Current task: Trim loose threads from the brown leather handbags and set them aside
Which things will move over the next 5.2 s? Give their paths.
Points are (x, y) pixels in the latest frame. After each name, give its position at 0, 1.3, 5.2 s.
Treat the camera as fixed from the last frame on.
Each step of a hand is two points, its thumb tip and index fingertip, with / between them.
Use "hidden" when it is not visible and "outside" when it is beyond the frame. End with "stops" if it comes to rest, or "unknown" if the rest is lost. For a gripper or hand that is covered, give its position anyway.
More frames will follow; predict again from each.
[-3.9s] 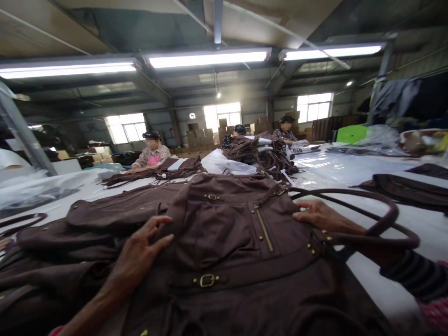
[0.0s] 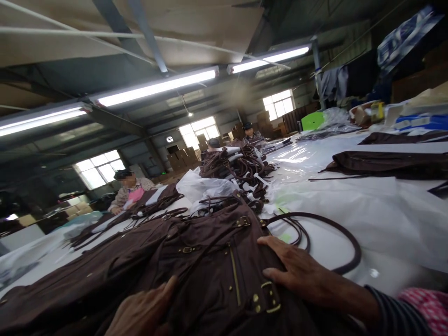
brown leather handbag: (221, 285) (229, 260) (233, 277)
right hand: (270, 273)/(260, 243) (228, 194)/(227, 194) (234, 195)/(232, 197)

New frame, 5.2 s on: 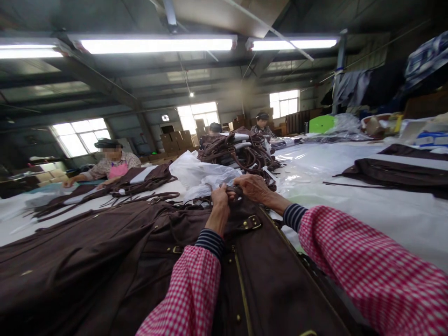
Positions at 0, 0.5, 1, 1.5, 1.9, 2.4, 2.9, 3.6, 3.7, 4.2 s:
brown leather handbag: (231, 285) (231, 294) (245, 312) (264, 324) (245, 331) outside outside outside outside (222, 333)
small green tag: hidden hidden hidden hidden hidden (300, 243) (252, 228) (257, 231) stops
right hand: (241, 186)/(238, 188) (274, 206)/(264, 202) (341, 291)/(341, 301) (309, 279)/(305, 288) (309, 255)/(301, 257) (312, 248)/(308, 245) (257, 235)/(260, 235) (258, 233)/(263, 239) (258, 233)/(264, 239) (260, 230)/(263, 238)

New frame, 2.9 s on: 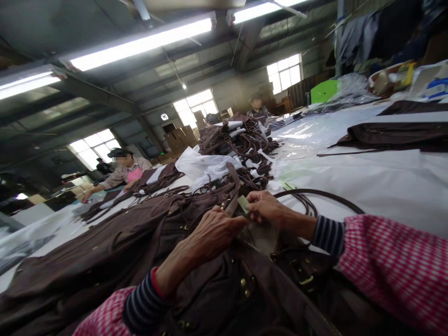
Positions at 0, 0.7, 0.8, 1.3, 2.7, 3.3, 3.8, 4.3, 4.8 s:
brown leather handbag: (227, 285) (227, 277) (227, 275) (227, 274) (228, 278) (224, 256) (219, 261) (223, 263) (230, 279)
left hand: (239, 228)/(243, 231) (239, 212)/(239, 214) (243, 212)/(243, 214) (242, 211)/(244, 212) (246, 227)/(241, 235) (244, 228)/(243, 231) (244, 232)/(243, 230) (243, 229)/(242, 227) (234, 226)/(221, 238)
right hand: (248, 208)/(250, 208) (251, 207)/(254, 211) (251, 207)/(255, 211) (253, 205)/(255, 210) (251, 206)/(254, 214) (243, 215)/(241, 217) unknown

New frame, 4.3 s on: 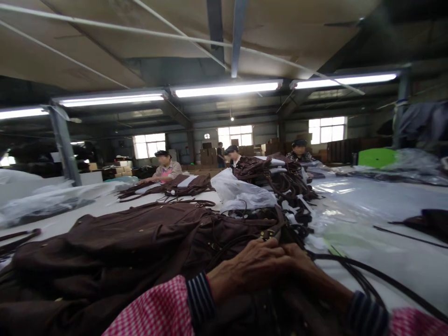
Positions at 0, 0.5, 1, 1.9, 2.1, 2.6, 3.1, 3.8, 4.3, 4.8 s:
brown leather handbag: (252, 308) (263, 334) outside (264, 334) (261, 326) (257, 301) (261, 298) (262, 296) (267, 298) (269, 301)
left hand: (287, 277)/(284, 272) (280, 267)/(261, 274) (285, 278)/(277, 286) (283, 277)/(275, 274) (284, 247)/(275, 249) (268, 241)/(271, 238) (272, 242)/(274, 243) stops
right hand: (277, 262)/(276, 267) (283, 263)/(280, 267) (287, 261)/(285, 262) (290, 282)/(290, 282) (289, 272)/(286, 274) (279, 243)/(277, 244) (279, 239)/(274, 239) (310, 230)/(303, 229) (328, 230)/(316, 222) (338, 224)/(332, 220)

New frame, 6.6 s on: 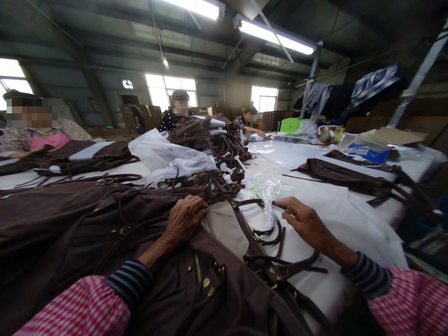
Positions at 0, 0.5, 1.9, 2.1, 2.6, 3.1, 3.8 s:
brown leather handbag: (196, 275) (195, 271) (189, 275) (189, 274) (193, 276) (199, 276) (190, 267)
clear plastic bag: (267, 198) (264, 193) (284, 204) (281, 206) (270, 191) (265, 196) (343, 249)
right hand: (286, 215)/(275, 206) (282, 214)/(265, 214) (289, 218)/(281, 208) (291, 224)/(276, 209) (307, 232)/(286, 236) (298, 248)/(280, 245) (347, 263)/(335, 258)

